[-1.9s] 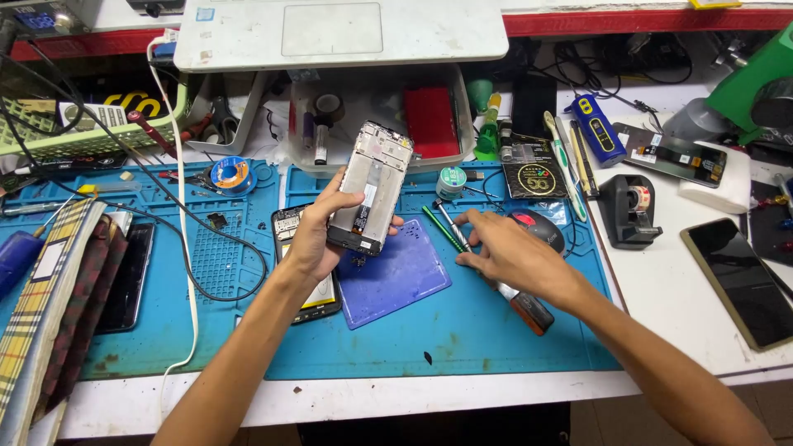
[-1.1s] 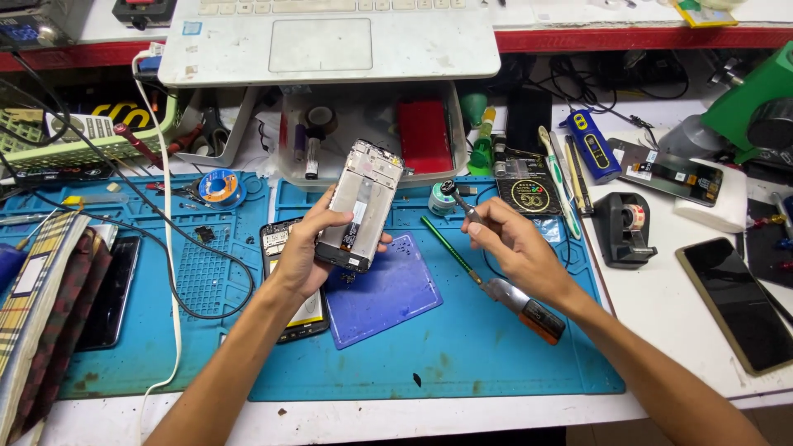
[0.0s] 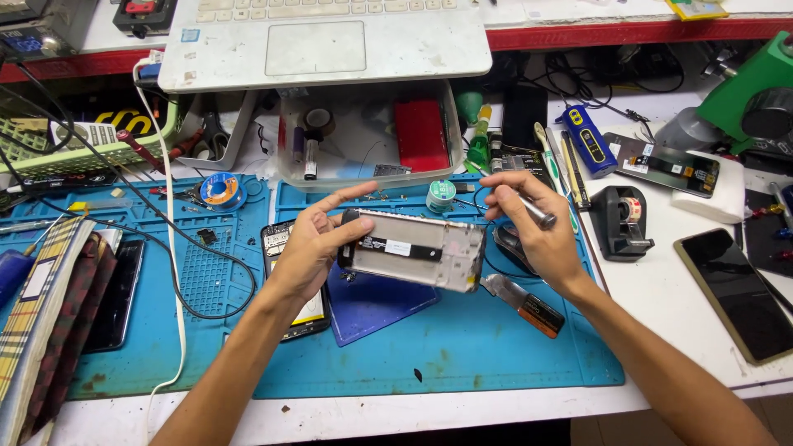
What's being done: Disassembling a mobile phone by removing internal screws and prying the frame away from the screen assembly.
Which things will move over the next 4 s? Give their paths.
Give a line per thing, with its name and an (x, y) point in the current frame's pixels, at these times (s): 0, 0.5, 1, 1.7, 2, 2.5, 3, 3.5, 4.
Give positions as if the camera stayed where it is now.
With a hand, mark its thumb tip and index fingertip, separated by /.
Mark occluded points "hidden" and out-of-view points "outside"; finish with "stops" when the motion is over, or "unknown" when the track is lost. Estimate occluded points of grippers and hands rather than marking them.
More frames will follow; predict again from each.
phone screen and frame assembly: (410, 250) (351, 279) (394, 316) (433, 323) stops
silver precision screwdriver: (528, 207) (455, 206) (476, 216) (468, 220) (454, 232) (427, 256) (425, 254) stops
small black phone speaker cover: (347, 239) (345, 208) (394, 253) (418, 265) (405, 272) stops
left hand: (373, 228)/(373, 185) (363, 215)/(357, 213) (404, 262)/(412, 256) (405, 281)/(420, 244) (376, 237)/(390, 223) (385, 246)/(403, 232) (391, 252)/(408, 239) (397, 253)/(414, 240) (405, 264)/(421, 254)
right hand: (499, 188)/(481, 181) (469, 224)/(455, 185) (465, 224)/(460, 202) (460, 223)/(449, 212) (449, 244)/(457, 203) (422, 267)/(436, 241) (417, 279)/(430, 248) (438, 254)/(449, 242) (433, 254)/(446, 240)

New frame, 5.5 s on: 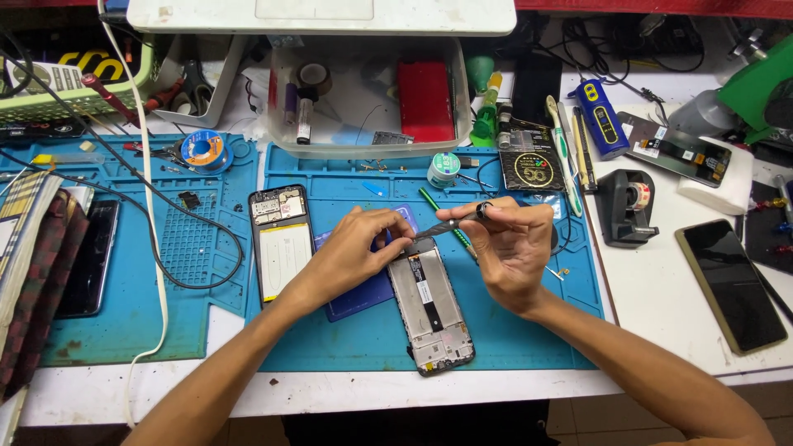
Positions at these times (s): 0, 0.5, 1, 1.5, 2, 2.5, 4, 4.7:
silver precision screwdriver: (450, 224) (435, 231) (416, 237) (415, 232) (420, 224) (442, 213) (443, 248) (445, 250)
left hand: (409, 243)/(413, 241) (386, 210)/(386, 208) (380, 210)/(388, 209) (389, 222)/(398, 220) (392, 226)/(400, 223) (410, 248)/(411, 237) (404, 259)/(402, 246) (404, 246)/(391, 250)
right hand: (464, 224)/(489, 206) (438, 238)/(453, 224) (400, 250)/(420, 228) (409, 243)/(422, 225) (415, 234)/(430, 211) (455, 211)/(475, 192) (429, 263)/(423, 233) (430, 264)/(423, 232)

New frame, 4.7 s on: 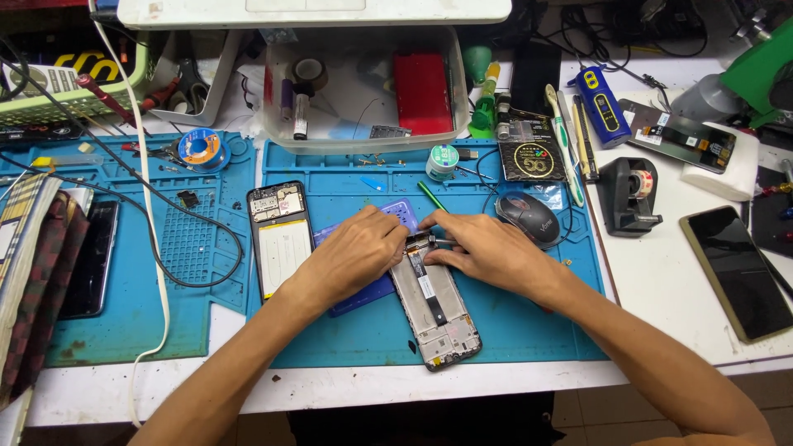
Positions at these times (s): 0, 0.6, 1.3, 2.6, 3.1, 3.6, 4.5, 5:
phone screen and frame assembly: (435, 302) (432, 300) (432, 301) (437, 311) (439, 310) (438, 309) (401, 217) (375, 223)
silver precision screwdriver: (446, 243) (448, 239) (446, 229) (469, 261) stops
flat metal pry tool with black and orange grip: hidden hidden hidden hidden (529, 282) (497, 264) (494, 198) (470, 169)
small black phone speaker cover: (415, 235) (379, 186) (385, 195) (379, 199) (379, 199) (379, 199) hidden hidden
left hand: (405, 239)/(392, 244) (358, 191)/(364, 187) (372, 201)/(372, 194) (407, 337)/(456, 297) (405, 335)/(454, 298) (413, 338)/(455, 289) (393, 233)/(397, 158) (378, 186)/(412, 202)
right hand: (431, 256)/(424, 225) (429, 257)/(426, 213) (426, 248)/(422, 208) (448, 226)/(442, 210) (517, 269)/(510, 235) (514, 281)/(497, 230) (502, 191)/(482, 177) (460, 194)/(453, 200)

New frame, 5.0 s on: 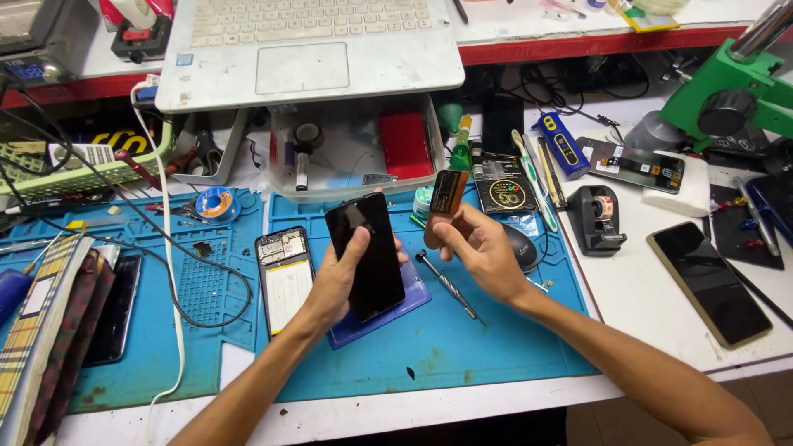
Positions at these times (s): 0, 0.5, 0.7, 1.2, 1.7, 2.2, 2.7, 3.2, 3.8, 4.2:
phone screen and frame assembly: (365, 255) (370, 261) (369, 263) (386, 249) (386, 254) (392, 258) (388, 254) (385, 264) (379, 257) (377, 255)
flat metal pry tool with black and orange grip: (445, 204) (457, 216) (455, 217) (471, 216) (470, 233) (475, 254) (468, 244) (460, 246) (459, 247) (450, 247)
left hand: (366, 223)/(397, 235) (319, 237)/(387, 200) (320, 228)/(397, 211) (353, 211)/(418, 208) (354, 224)/(417, 213) (362, 242)/(409, 214) (355, 231)/(408, 210) (342, 228)/(400, 212) (326, 245)/(398, 221) (338, 228)/(396, 211)
right hand: (438, 226)/(433, 232) (413, 214)/(415, 205) (416, 221)/(418, 216) (429, 212)/(440, 205) (425, 224)/(433, 218) (422, 231)/(427, 227) (418, 227)/(424, 224) (413, 232)/(419, 235) (410, 238)/(411, 233) (407, 235)/(409, 233)

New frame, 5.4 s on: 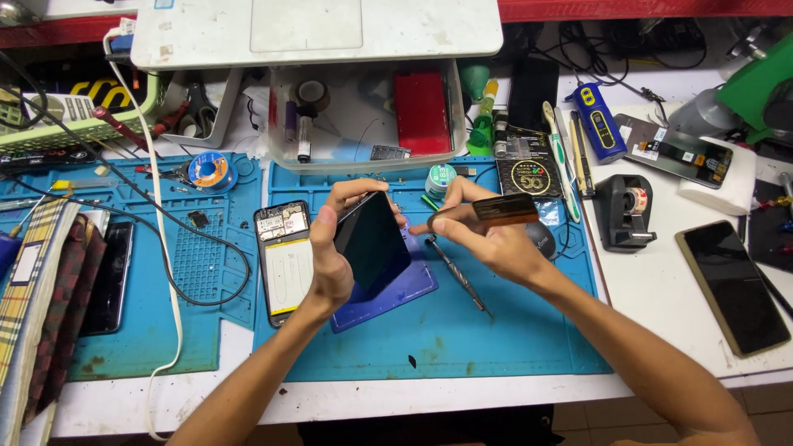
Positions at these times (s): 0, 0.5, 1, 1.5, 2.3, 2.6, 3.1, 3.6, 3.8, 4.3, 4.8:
phone screen and frame assembly: (373, 247) (392, 258) (395, 259) (378, 256) (365, 274) (364, 277) (380, 266) (392, 288) (396, 299) (399, 313) (403, 317)
flat metal pry tool with black and orange grip: (488, 213) (486, 249) (481, 258) (453, 249) (437, 254) (431, 256) (446, 219) (446, 209) (448, 213) (441, 228) (437, 230)
left hand: (318, 209)/(385, 189) (358, 242)/(416, 214) (366, 242)/(419, 213) (342, 226)/(399, 203) (341, 179)/(382, 198) (343, 184)/(380, 200) (354, 182)/(402, 200) (386, 195)/(426, 227) (383, 197)/(434, 238) (388, 209)/(455, 241) (403, 203)/(461, 259)
right hand: (429, 223)/(438, 227) (427, 235)/(434, 228) (428, 234)/(433, 230) (412, 240)/(414, 241) (415, 270)/(411, 259) (411, 274)/(406, 261) (427, 226)/(426, 229) (429, 214)/(431, 218) (434, 221)/(441, 230) (415, 241)/(421, 246) (425, 261)/(420, 248)

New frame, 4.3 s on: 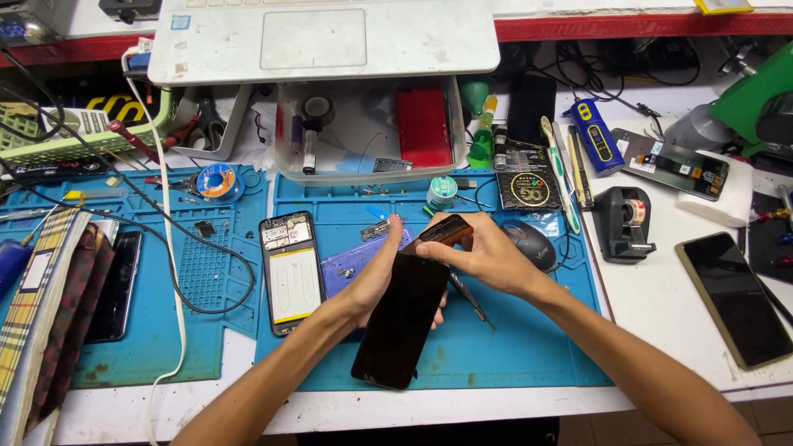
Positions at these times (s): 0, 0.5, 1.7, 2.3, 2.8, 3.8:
phone screen and frame assembly: (400, 320) (404, 323) (333, 209) (332, 211) (366, 223) (390, 241)
flat metal pry tool with black and orange grip: (441, 235) (438, 238) (423, 254) (427, 253) (436, 246) (451, 224)
left hand: (389, 216)/(455, 249) (403, 210)/(461, 266) (256, 177)/(366, 167) (265, 185)/(363, 183) (309, 182)/(363, 149) (350, 194)/(416, 200)
right hand: (416, 247)/(421, 252) (425, 268)/(421, 255) (408, 256)/(409, 261) (409, 252)/(410, 260) (411, 247)/(414, 253) (425, 219)/(425, 220)

